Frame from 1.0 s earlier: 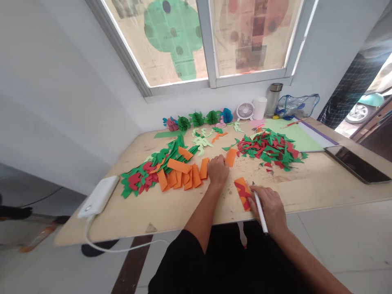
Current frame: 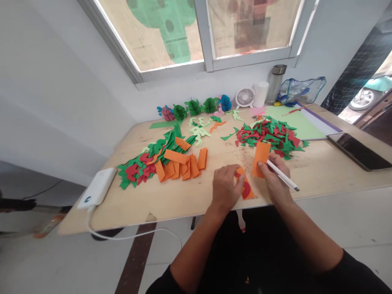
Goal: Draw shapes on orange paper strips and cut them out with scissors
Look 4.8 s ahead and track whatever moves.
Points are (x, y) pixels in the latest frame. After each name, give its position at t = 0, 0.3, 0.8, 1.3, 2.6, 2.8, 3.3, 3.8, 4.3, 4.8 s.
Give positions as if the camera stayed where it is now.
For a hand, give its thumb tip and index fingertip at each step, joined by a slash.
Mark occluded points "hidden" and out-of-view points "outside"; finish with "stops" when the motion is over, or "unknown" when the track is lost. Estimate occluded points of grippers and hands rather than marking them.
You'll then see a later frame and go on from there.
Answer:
white marker pen: (282, 175) (282, 175) (281, 178) (277, 176) (227, 155) (244, 158) (254, 159) (235, 156) (233, 156) (234, 162)
red wavy paper template: (245, 188) (244, 186) (239, 182) (221, 152) (218, 179) (223, 176) (220, 175) (223, 171) (226, 171) (226, 163)
folded orange paper strip: (246, 185) (245, 184) (240, 182) (220, 152) (205, 148) stops
folded orange paper strip: (261, 159) (260, 161) (259, 162) (255, 160) (215, 155) (223, 154) (219, 159) (221, 156) (223, 158) (226, 164)
left hand: (241, 175)/(241, 168) (240, 179)/(236, 172) (232, 172)/(235, 168) (212, 146)/(215, 147) (212, 162)/(210, 163) (220, 165)/(218, 166) (215, 164)/(215, 166) (221, 161)/(223, 160) (222, 162)/(225, 161) (217, 155)/(223, 154)
right hand: (259, 162)/(261, 157) (260, 162)/(262, 159) (259, 164)/(261, 160) (255, 163)/(256, 159) (221, 157)/(219, 153) (231, 157)/(232, 155) (236, 154)/(234, 154) (228, 155)/(223, 150) (227, 156)/(224, 150) (230, 159)/(226, 156)

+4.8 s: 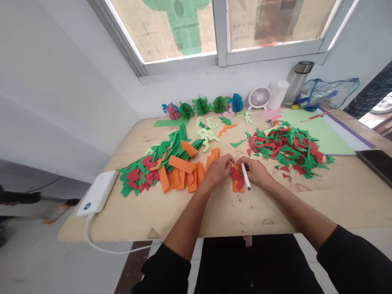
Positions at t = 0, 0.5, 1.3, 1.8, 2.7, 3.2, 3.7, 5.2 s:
white marker pen: (246, 176) (245, 175) (247, 178) (248, 189) (252, 194) stops
left hand: (228, 167)/(234, 166) (233, 164)/(239, 162) (238, 182)/(238, 177) (238, 185)/(238, 179) (234, 186)/(239, 177) (234, 186)/(238, 178) stops
right hand: (241, 171)/(237, 168) (241, 169)/(237, 166) (240, 170)/(237, 168) (244, 178)/(239, 175) (248, 184)/(242, 181) stops

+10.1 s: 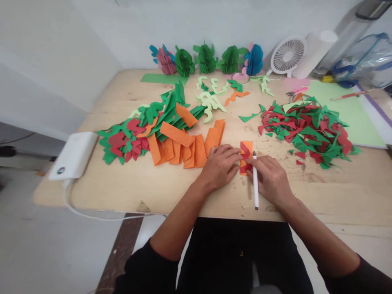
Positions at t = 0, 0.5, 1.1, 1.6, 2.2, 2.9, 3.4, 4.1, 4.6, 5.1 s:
white marker pen: (255, 180) (256, 180) (256, 180) (254, 180) (254, 182) (254, 174) (252, 171) stops
right hand: (252, 170)/(245, 163) (252, 169)/(247, 164) (252, 169)/(246, 163) (253, 169)/(244, 162) (253, 170)/(243, 163) (253, 164)/(243, 155) (250, 162)/(242, 153) (253, 159)/(243, 152) stops

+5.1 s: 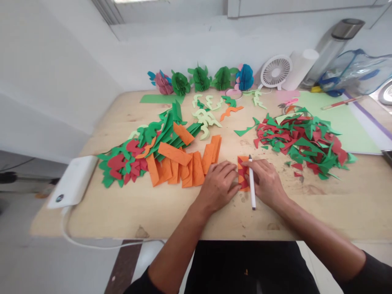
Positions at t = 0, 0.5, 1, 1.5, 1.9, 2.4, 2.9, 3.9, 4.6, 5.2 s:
left hand: (240, 185)/(239, 178) (239, 185)/(239, 178) (239, 185)/(240, 176) (240, 185)/(240, 177) (240, 185)/(240, 177) (240, 185)/(240, 177) (240, 186)/(240, 177) (240, 185)/(241, 176) (237, 181)/(240, 170) (238, 182)/(241, 173)

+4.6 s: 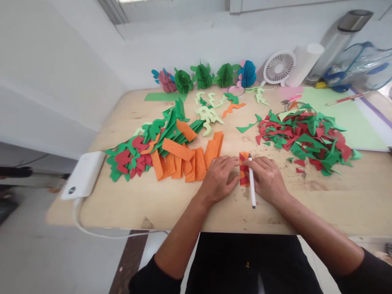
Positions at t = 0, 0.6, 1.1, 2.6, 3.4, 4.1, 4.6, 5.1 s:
white marker pen: (252, 182) (251, 182) (251, 182) (251, 183) (268, 154) (263, 149) (280, 147) (290, 147)
right hand: (250, 171)/(240, 164) (250, 170)/(240, 165) (249, 171)/(241, 166) (250, 173)/(240, 165) (249, 152)/(245, 153) (245, 153)/(245, 154) (256, 150)/(258, 157) (279, 139)/(276, 150)

